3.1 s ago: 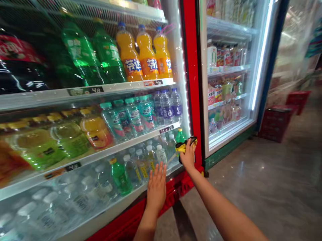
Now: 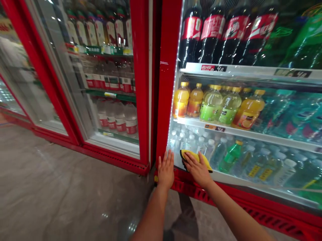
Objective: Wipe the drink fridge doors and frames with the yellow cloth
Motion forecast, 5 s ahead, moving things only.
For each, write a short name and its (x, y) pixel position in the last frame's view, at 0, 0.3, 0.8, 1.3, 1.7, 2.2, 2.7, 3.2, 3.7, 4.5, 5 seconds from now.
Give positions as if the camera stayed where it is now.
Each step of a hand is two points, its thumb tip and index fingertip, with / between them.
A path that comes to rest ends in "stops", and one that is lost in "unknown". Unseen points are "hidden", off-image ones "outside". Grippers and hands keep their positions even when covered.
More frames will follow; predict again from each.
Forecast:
yellow and black cloth: (195, 159) (181, 157) (173, 153) (169, 156) (175, 166) (191, 164) (220, 168) (250, 180) (270, 186) (314, 186) outside
left hand: (168, 167)/(173, 153) (160, 168)/(163, 153) (150, 170)/(152, 155) (149, 172)/(153, 157) (152, 173)/(157, 158) (168, 173)/(176, 159) (191, 174)/(201, 161) (215, 176)/(231, 167) (227, 179)/(250, 174) (264, 189)/(295, 186) (284, 196)/outside
right hand: (186, 165)/(181, 161) (172, 163)/(167, 161) (164, 160)/(159, 157) (161, 164)/(157, 161) (166, 173)/(163, 170) (183, 173)/(180, 169) (211, 175)/(205, 172) (241, 184)/(234, 182) (266, 191)/(255, 188) (310, 195)/outside outside

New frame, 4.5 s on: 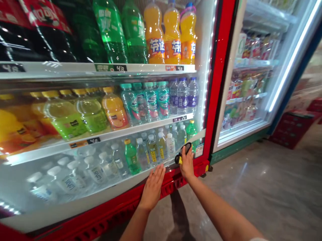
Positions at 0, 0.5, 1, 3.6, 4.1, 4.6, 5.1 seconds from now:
yellow and black cloth: (183, 154) (197, 143) (198, 140) (116, 211) (88, 231) outside outside
left hand: (154, 184)/(165, 168) (167, 178)/(179, 164) (166, 175)/(177, 161) outside/(85, 234) outside outside outside
right hand: (185, 160)/(185, 145) (194, 149)/(201, 137) (195, 144)/(204, 132) (113, 203)/(115, 202) outside outside outside

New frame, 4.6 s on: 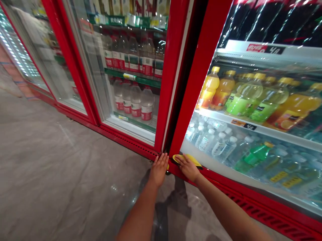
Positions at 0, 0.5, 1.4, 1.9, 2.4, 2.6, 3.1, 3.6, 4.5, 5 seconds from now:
yellow and black cloth: (187, 160) (185, 147) (203, 69) (209, 51) outside outside outside hidden hidden hidden
left hand: (162, 169)/(169, 156) (163, 163)/(170, 149) (184, 130)/(191, 112) (196, 106)/(196, 89) (211, 54)/(219, 20) outside outside unknown
right hand: (179, 168)/(177, 165) (179, 151)/(175, 147) (203, 79)/(193, 70) (209, 58)/(197, 53) outside outside outside unknown

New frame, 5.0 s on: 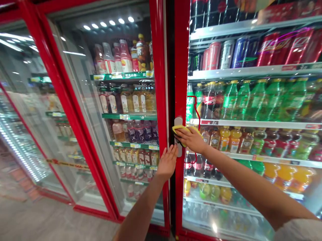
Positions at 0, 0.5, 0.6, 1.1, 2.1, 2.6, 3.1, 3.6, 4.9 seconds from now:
yellow and black cloth: (182, 134) (184, 152) (183, 157) (191, 128) (177, 49) (180, 79) (196, 90) (211, 79) (178, 141)
left hand: (175, 160)/(178, 148) (170, 170)/(177, 160) (169, 171)/(176, 161) (177, 146)/(182, 134) (178, 120)/(183, 108) (178, 123)/(177, 109) (184, 123)/(185, 109) (183, 120)/(186, 106) (175, 122)/(181, 116)
right hand: (181, 138)/(173, 135) (182, 159)/(176, 157) (183, 163)/(177, 162) (191, 131)/(185, 125) (179, 55)/(170, 48) (176, 92)/(172, 77) (196, 102)/(189, 97) (208, 95)/(204, 83) (178, 132)/(179, 132)

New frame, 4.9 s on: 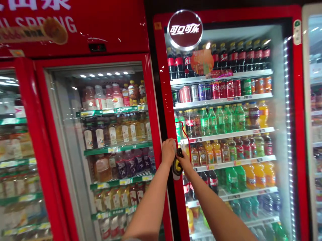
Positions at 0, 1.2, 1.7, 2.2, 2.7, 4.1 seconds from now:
yellow and black cloth: (178, 163) hidden (287, 153) hidden hidden hidden
red-framed glass Coca-Cola fridge door: (231, 137) (249, 139) (254, 147) (295, 144) outside outside
left hand: (172, 145)/(175, 140) (191, 162)/(174, 141) (244, 226)/(205, 160) unknown

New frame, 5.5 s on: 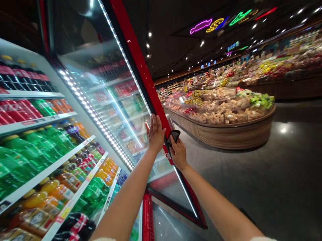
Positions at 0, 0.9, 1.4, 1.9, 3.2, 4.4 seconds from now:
yellow and black cloth: (174, 139) (190, 170) (193, 175) (198, 188) (190, 161) (152, 67)
red-framed glass Coca-Cola fridge door: (128, 117) (139, 120) (151, 128) (163, 144) (143, 124) (122, 111)
left hand: (164, 129)/(158, 115) (178, 155)/(181, 146) (181, 158)/(184, 150) (191, 176)/(194, 169) (183, 166)/(187, 158) (145, 103)/(141, 93)
right hand: (171, 149)/(169, 136) (188, 170)/(188, 158) (191, 179)/(192, 168) (196, 189)/(198, 179) (187, 166)/(189, 157) (150, 73)/(143, 66)

